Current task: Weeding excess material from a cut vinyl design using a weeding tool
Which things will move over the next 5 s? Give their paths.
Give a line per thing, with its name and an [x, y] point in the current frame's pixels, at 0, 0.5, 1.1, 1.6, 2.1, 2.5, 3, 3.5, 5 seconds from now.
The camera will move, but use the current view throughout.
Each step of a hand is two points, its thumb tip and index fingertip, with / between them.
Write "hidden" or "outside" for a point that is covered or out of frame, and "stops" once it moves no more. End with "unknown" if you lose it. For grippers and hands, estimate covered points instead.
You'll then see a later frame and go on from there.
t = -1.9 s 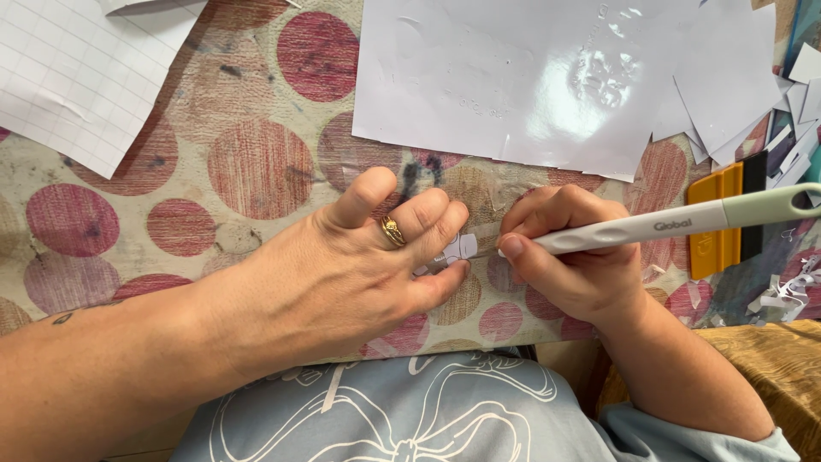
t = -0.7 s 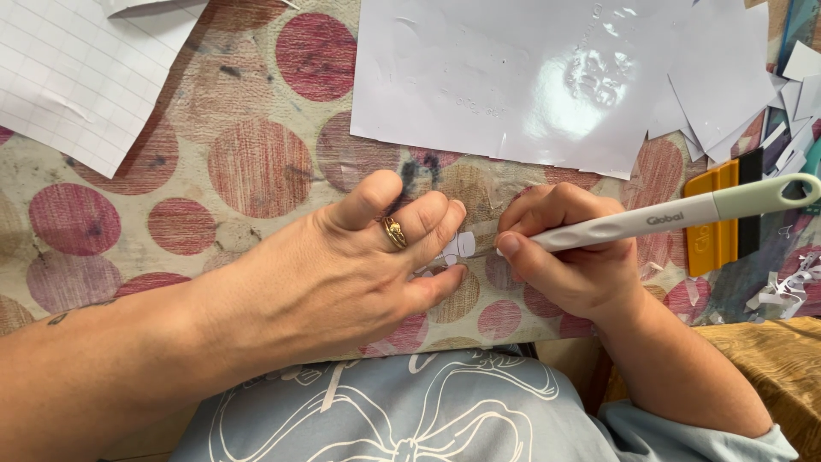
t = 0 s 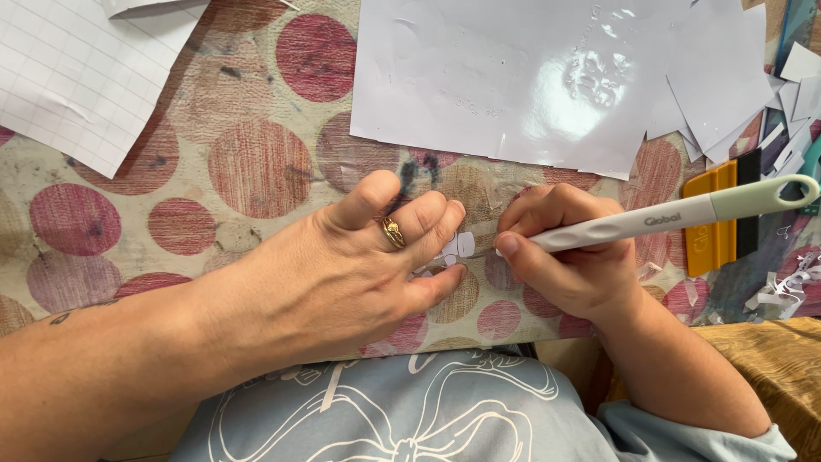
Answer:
white and green weeding tool: [654, 219] [655, 220] [661, 222] [517, 339] [659, 341] [666, 261] [657, 264] [657, 261] [658, 253]
right hand: [503, 239]/[527, 246] [502, 239]/[528, 246] [515, 238]/[530, 238] [479, 275]/[474, 257] [520, 254]/[531, 256] [512, 241]/[533, 248] [512, 239]/[535, 249] stops

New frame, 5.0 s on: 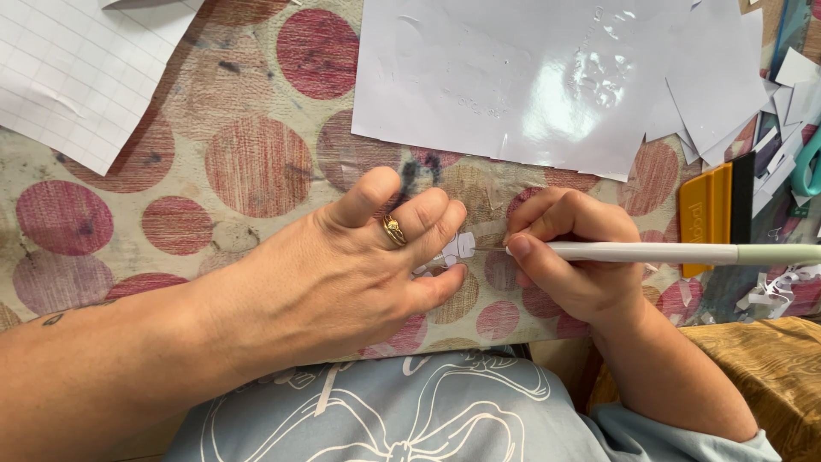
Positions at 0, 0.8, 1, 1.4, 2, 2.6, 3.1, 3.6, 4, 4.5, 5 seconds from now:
white and green weeding tool: [661, 253] [661, 248] [661, 252] [663, 256] [661, 256] [660, 254] [661, 254] [660, 253] [661, 254] [660, 247] [654, 280]
white cut vinyl design on clear backing: [446, 254] [446, 254] [446, 254] [445, 259] [467, 244] stops
left hand: [417, 286]/[452, 270] [415, 286]/[451, 271] [415, 287]/[453, 270] [419, 279]/[478, 283] [425, 266]/[454, 244] [421, 278]/[447, 245] [422, 278]/[453, 241] [423, 276]/[455, 244] [424, 275]/[454, 246] [422, 291]/[455, 242] [413, 291]/[452, 235]
right hand: [513, 241]/[541, 252] [516, 240]/[545, 251] [517, 238]/[544, 250] [514, 237]/[544, 252] [514, 237]/[542, 250] [514, 238]/[542, 249] [514, 239]/[542, 249] [515, 236]/[542, 249] [515, 237]/[541, 249] [513, 238]/[543, 249] [545, 235]/[537, 227]

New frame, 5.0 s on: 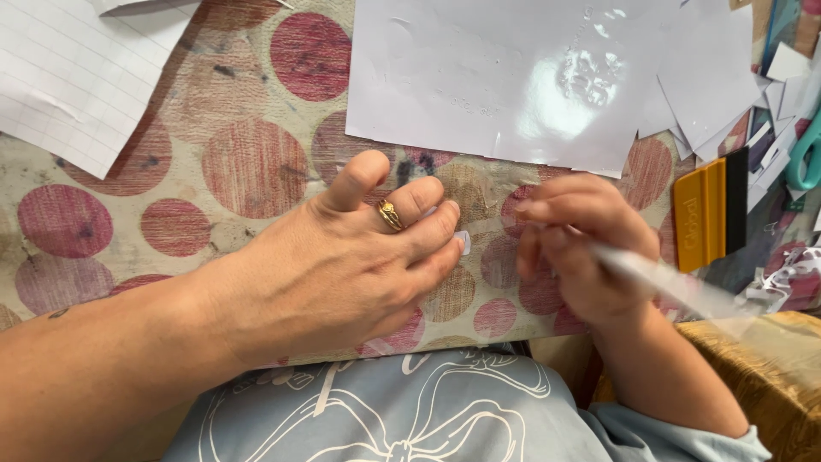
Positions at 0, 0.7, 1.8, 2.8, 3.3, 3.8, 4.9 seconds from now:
white and green weeding tool: [648, 273] [555, 337] [658, 264] [655, 254] [656, 248] [659, 244] [582, 332]
white cut vinyl design on clear backing: [462, 243] [460, 247] [467, 242] [462, 246] [462, 247] [462, 248] [414, 287]
left hand: [411, 289]/[449, 233] [415, 292]/[446, 237] [432, 302]/[475, 246] [428, 291]/[475, 245] [424, 292]/[478, 249] [424, 293]/[477, 250] [455, 245]/[437, 240]
right hand: [541, 231]/[532, 224] [500, 261]/[509, 248] [512, 244]/[536, 246] [512, 243]/[535, 247] [512, 242]/[536, 248] [515, 242]/[538, 246] [543, 278]/[517, 244]

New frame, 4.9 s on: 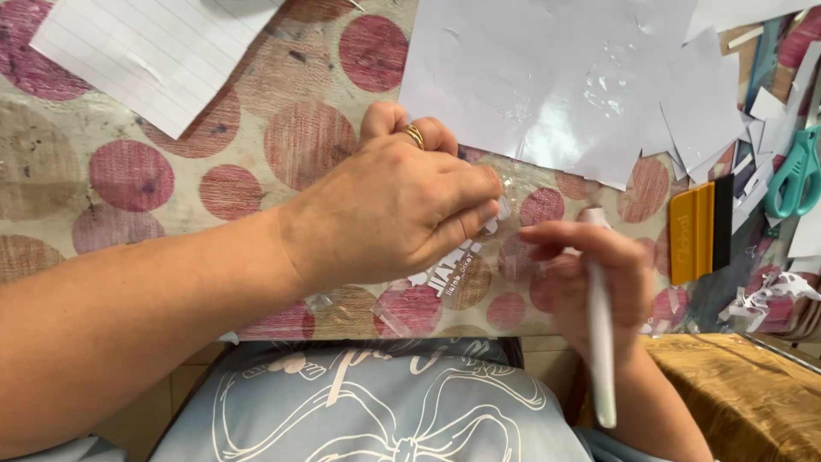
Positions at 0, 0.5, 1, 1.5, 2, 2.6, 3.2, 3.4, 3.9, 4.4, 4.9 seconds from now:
white and green weeding tool: [599, 308] [580, 289] [675, 294] [637, 282] [627, 280] [628, 277] [628, 274] [633, 273] [634, 277] [633, 277] [641, 263]
white cut vinyl design on clear backing: [452, 257] [459, 244] [464, 248] [461, 226] [467, 220] stops
left hand: [495, 216]/[473, 217] [459, 193]/[457, 191] [430, 219]/[456, 217] [411, 236]/[481, 243] [433, 235]/[484, 234] [436, 233]/[486, 231] stops
right hand: [566, 257]/[539, 231] [546, 239]/[542, 226] [646, 245]/[629, 210] [548, 238]/[562, 240] [539, 238]/[553, 239] [539, 239]/[553, 239] [536, 241]/[550, 242] [543, 242]/[558, 244] [542, 241]/[556, 243] [539, 241]/[554, 245] [554, 237]/[567, 239]

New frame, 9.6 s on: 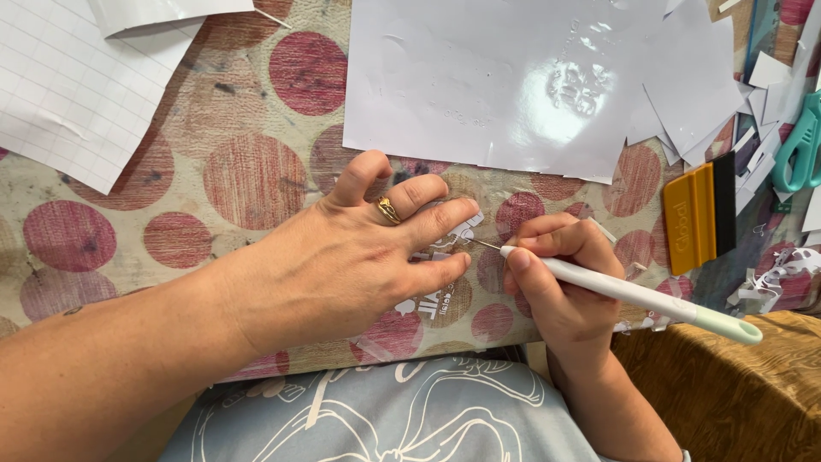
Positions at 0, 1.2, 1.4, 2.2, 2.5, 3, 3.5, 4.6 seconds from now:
white and green weeding tool: [618, 289] [790, 410] [751, 379] [820, 433] [780, 390] [654, 260] [663, 237] [644, 217]
white cut vinyl design on clear backing: [437, 252] [451, 263] [453, 263] [448, 272] [442, 269] [431, 270] [435, 248] [440, 250]
left hand: [395, 268]/[457, 263] [419, 287]/[481, 245] [422, 290]/[480, 244] [409, 283]/[492, 172] [419, 295]/[495, 176] [413, 303]/[487, 190] [400, 296]/[443, 264] [408, 302]/[443, 263]
right hand: [519, 255]/[538, 259] [794, 362]/[775, 362] [761, 344]/[747, 345] [810, 370]/[820, 375] [710, 333]/[725, 326] [506, 260]/[523, 256] [520, 239]/[540, 240] [506, 226]/[526, 234]

